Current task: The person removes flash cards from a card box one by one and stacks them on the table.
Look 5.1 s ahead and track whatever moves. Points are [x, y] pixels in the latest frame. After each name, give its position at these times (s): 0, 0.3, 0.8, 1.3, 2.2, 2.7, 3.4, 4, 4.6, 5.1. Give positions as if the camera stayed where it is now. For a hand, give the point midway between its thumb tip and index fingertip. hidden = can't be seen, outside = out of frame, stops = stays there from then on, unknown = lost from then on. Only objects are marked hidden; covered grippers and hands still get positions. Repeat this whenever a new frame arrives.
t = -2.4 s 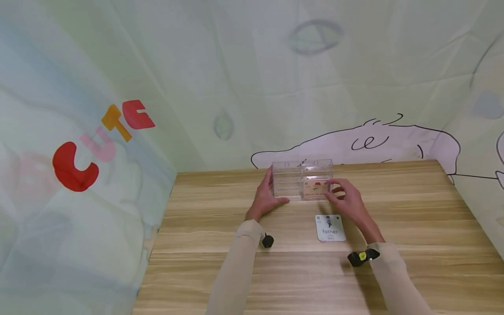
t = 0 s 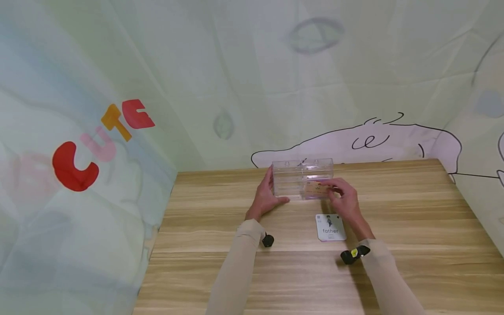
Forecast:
peach flash card: [317, 188] [318, 189] [325, 196] [327, 211] [330, 225] stops
right hand: [314, 186] [315, 185] [321, 189] [321, 202] [323, 216] stops

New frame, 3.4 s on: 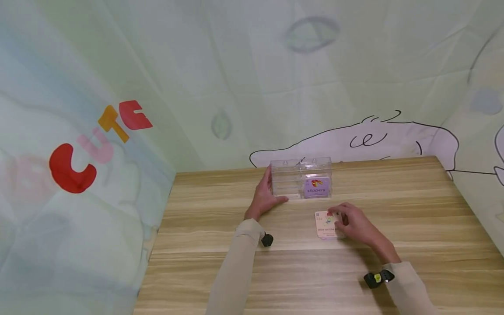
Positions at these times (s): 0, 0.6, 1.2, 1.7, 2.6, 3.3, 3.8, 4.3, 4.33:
right hand: [322, 217] [323, 216] [322, 215] [322, 215] [322, 204] [318, 189] [317, 185] stops

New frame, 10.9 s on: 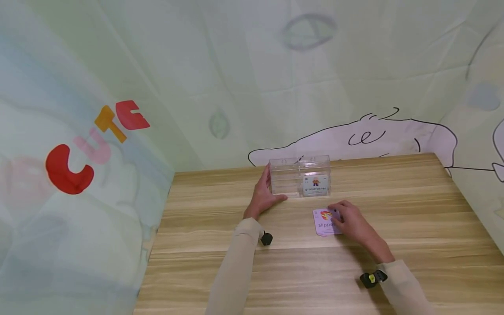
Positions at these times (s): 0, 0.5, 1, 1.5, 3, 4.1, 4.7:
right hand: [319, 212] [320, 212] [321, 212] [321, 212] [315, 183] stops

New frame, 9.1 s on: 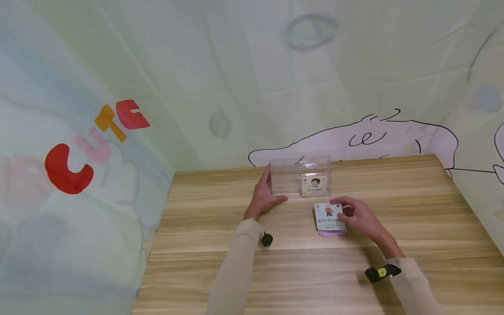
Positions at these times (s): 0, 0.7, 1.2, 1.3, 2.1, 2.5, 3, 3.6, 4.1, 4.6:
right hand: [324, 208] [323, 212] [323, 213] [323, 213] [322, 213] [322, 213] [322, 212] [320, 194] [314, 188] [312, 186]

